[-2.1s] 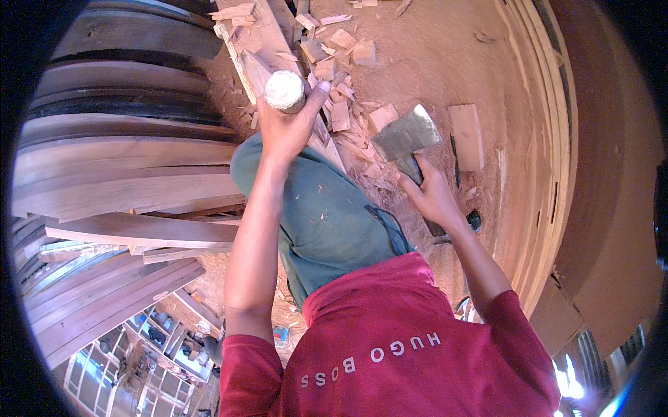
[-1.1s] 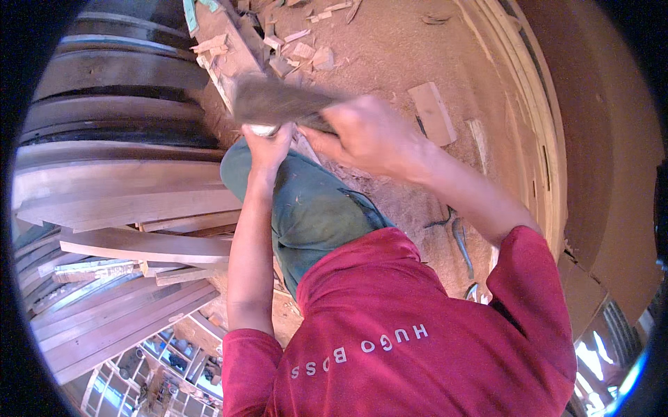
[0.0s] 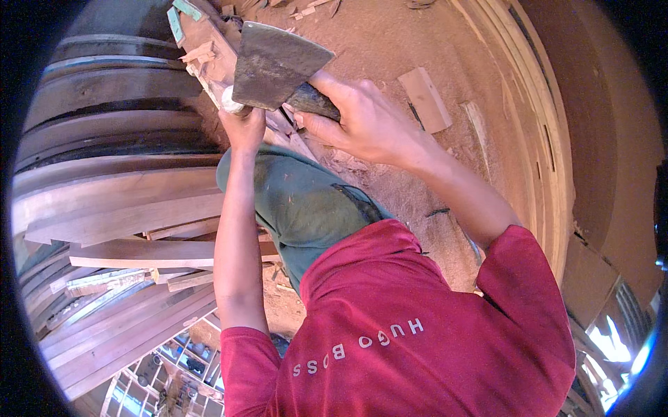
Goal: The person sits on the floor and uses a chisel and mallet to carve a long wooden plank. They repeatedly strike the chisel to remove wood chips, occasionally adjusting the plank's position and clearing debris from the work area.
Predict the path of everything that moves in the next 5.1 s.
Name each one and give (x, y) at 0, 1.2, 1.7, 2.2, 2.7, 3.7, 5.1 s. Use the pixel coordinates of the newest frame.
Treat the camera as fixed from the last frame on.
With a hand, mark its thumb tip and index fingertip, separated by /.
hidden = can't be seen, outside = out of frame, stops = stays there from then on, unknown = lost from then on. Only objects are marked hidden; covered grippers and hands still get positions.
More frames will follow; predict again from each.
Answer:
wood-handled chisel: (236, 103) (251, 140) (219, 102) (226, 92) (228, 92) (239, 114) (210, 91)
steel hatchet with dark handle: (294, 85) (278, 132) (325, 78) (324, 88) (324, 93) (251, 91) (310, 77)
left hand: (263, 94)/(255, 84) (274, 123)/(263, 110) (243, 87)/(237, 91) (249, 82)/(243, 89) (250, 82)/(246, 90) (259, 98)/(250, 91) (232, 80)/(227, 84)
right hand: (302, 120)/(300, 87) (300, 147)/(295, 115) (324, 114)/(331, 90) (321, 124)/(327, 96) (320, 128)/(327, 101) (274, 111)/(272, 82) (306, 117)/(317, 93)

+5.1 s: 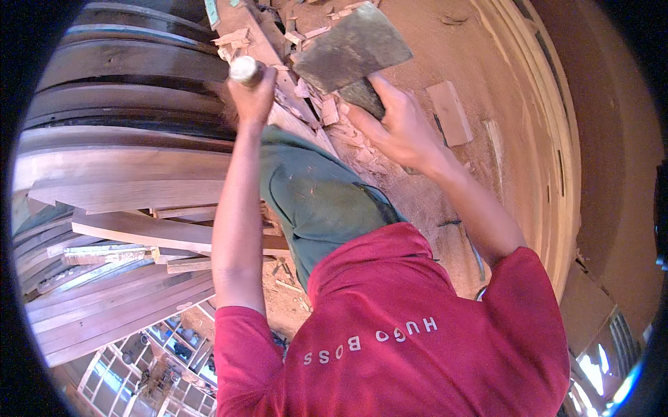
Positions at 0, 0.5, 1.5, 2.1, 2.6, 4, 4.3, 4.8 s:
wood-handled chisel: (247, 73) (257, 75) (258, 73) (259, 72) (259, 74) (257, 91) (260, 97) (267, 101)
steel hatchet with dark handle: (356, 73) (357, 77) (350, 85) (350, 87) (348, 92) (302, 68) (271, 47) (279, 92)
left hand: (271, 66)/(266, 69) (281, 71)/(276, 74) (281, 69)/(277, 73) (281, 69)/(278, 74) (282, 70)/(278, 75) (283, 81)/(274, 72) (281, 83)/(273, 75) (289, 86)/(280, 78)
right hand: (348, 110)/(359, 89) (346, 109)/(353, 87) (342, 117)/(351, 95) (344, 119)/(352, 98) (342, 124)/(351, 100) (302, 108)/(310, 79) (272, 93)/(274, 54) (297, 109)/(309, 79)

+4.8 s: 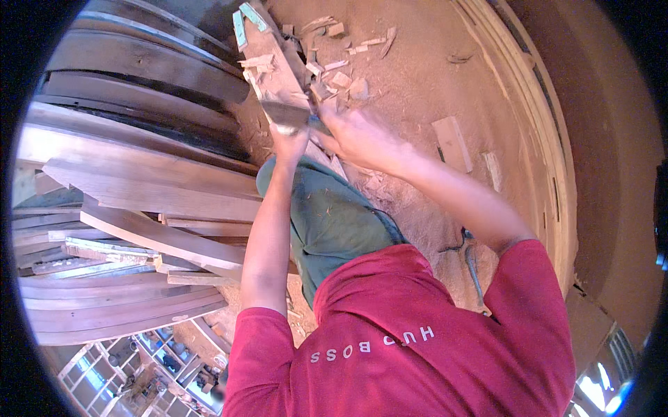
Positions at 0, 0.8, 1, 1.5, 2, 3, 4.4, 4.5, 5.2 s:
wood-handled chisel: (286, 128) (266, 101) (261, 80) (276, 92) (273, 101) (277, 124) (274, 98) (277, 98) (277, 124)
steel hatchet with dark handle: (304, 120) (386, 129) (390, 137) (375, 133) (342, 83) (303, 108) (362, 117) (358, 112) (293, 114)
left hand: (306, 116)/(299, 108) (286, 93)/(280, 95) (284, 78)/(279, 80) (294, 91)/(291, 95) (293, 95)/(289, 97) (298, 110)/(292, 101) (292, 96)/(289, 100) (294, 97)/(291, 99) (288, 112)/(280, 103)
right hand: (319, 136)/(330, 111) (378, 152)/(390, 135) (382, 157)/(393, 143) (369, 155)/(379, 140) (337, 114)/(347, 93) (313, 122)/(317, 99) (354, 142)/(363, 127) (349, 139)/(360, 125) (305, 130)/(304, 103)

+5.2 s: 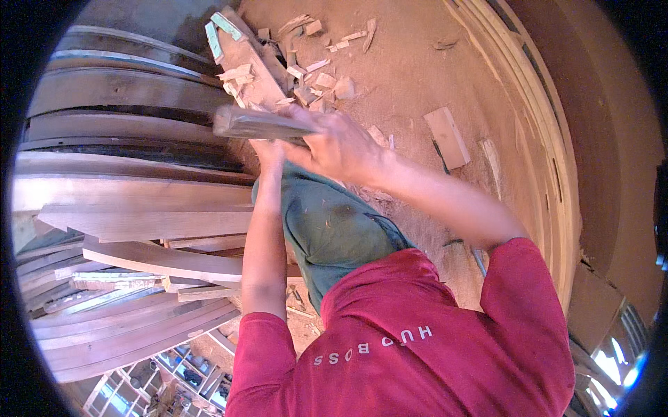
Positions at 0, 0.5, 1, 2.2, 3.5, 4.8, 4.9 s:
wood-handled chisel: (268, 135) (271, 157) (307, 174) (339, 162) (318, 167) stops
steel hatchet with dark handle: (282, 128) (385, 133) (365, 219) (400, 203) (348, 189) (405, 253) (363, 217)
left hand: (278, 119)/(269, 111) (289, 137)/(284, 139) (320, 162)/(315, 165) (347, 157)/(338, 152) (331, 160)/(323, 157) stops
right hand: (296, 144)/(293, 115) (377, 161)/(384, 140) (373, 223)/(374, 194) (386, 210)/(384, 194) (365, 202)/(360, 177) (372, 220)/(363, 201) (368, 209)/(360, 190)

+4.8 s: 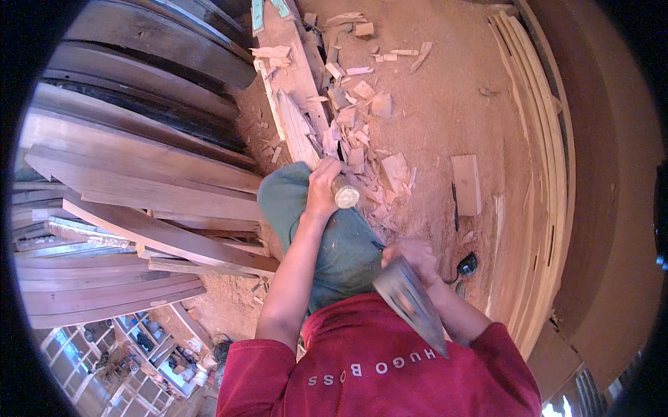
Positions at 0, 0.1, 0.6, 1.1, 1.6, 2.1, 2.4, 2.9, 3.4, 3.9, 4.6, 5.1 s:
wood-handled chisel: (340, 189) (341, 188) (327, 175) (350, 168) (328, 168) (357, 193) (347, 184) (320, 172) (302, 142) (301, 135) (299, 144) (327, 161)
steel hatchet with dark handle: (410, 299) (373, 250) (376, 249) (419, 231) (354, 203) (410, 238) (392, 233) (369, 233) (411, 217) (414, 195) (419, 211) (413, 181)
left hand: (351, 179)/(344, 175) (351, 176)/(344, 172) (348, 171)/(337, 163) (361, 166)/(355, 158) (343, 166)/(335, 162) (369, 184)/(359, 179) (358, 177)/(349, 173) (327, 160)/(323, 160) (322, 139)/(317, 141) (329, 132)/(320, 135) (327, 132)/(319, 140) (354, 156)/(344, 161)
right hand: (384, 258)/(381, 239) (379, 243)/(377, 222) (376, 244)/(377, 222) (394, 235)/(396, 220) (367, 225)/(369, 201) (384, 242)/(387, 219) (381, 232)/(385, 212) (377, 240)/(379, 215) (404, 232)/(408, 218) (404, 214)/(409, 207) (410, 225)/(419, 216) (405, 204)/(413, 192)

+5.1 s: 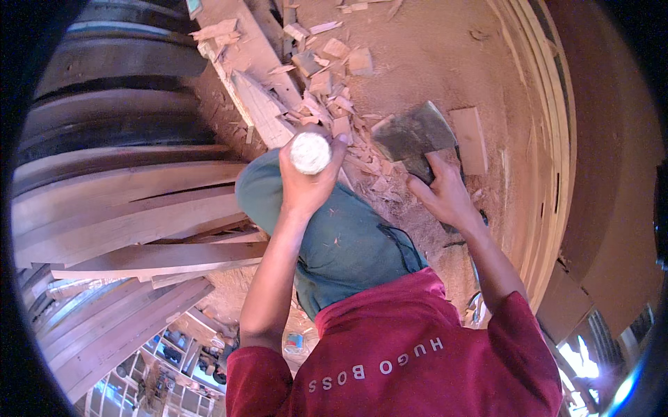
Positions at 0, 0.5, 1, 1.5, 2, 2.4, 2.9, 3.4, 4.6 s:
wood-handled chisel: (311, 150) (317, 176) (262, 170) (198, 211) (285, 163) (295, 149) (300, 178) (267, 176) (302, 155)
steel hatchet with dark handle: (416, 151) (373, 177) (413, 163) (421, 170) (425, 167) (419, 151) (342, 171) (348, 169) (411, 165)
left hand: (343, 138)/(331, 146) (339, 168)/(323, 151) (282, 139)/(275, 152) (181, 199)/(186, 210) (313, 143)/(302, 153) (329, 136)/(319, 146) (335, 161)/(322, 147) (311, 153)/(299, 141) (329, 140)/(322, 146)
right hand: (411, 181)/(417, 163) (400, 209)/(393, 165) (403, 198)/(404, 157) (413, 183)/(419, 169) (418, 183)/(434, 168) (411, 177)/(417, 158) (395, 175)/(378, 158) (392, 198)/(374, 154) (404, 183)/(414, 163)

